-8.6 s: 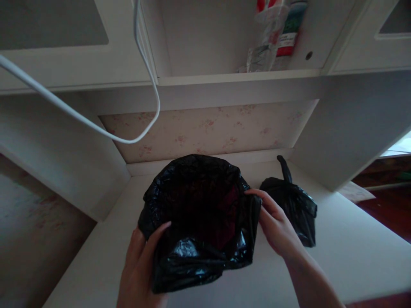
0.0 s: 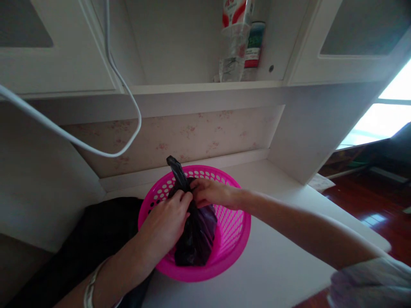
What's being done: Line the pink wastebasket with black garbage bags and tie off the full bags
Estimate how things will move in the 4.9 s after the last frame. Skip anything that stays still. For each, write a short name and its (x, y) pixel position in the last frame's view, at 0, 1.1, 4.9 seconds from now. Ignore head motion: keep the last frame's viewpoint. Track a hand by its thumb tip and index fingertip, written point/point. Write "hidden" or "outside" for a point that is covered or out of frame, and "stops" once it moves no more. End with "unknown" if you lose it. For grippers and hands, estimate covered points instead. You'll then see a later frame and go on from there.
black garbage bag with trash: (195, 224) (195, 223) (211, 240)
left hand: (185, 211)/(191, 205) (180, 213)/(180, 220) unknown
right hand: (194, 201)/(184, 197) (204, 201)/(199, 205) (256, 248)/(249, 225)

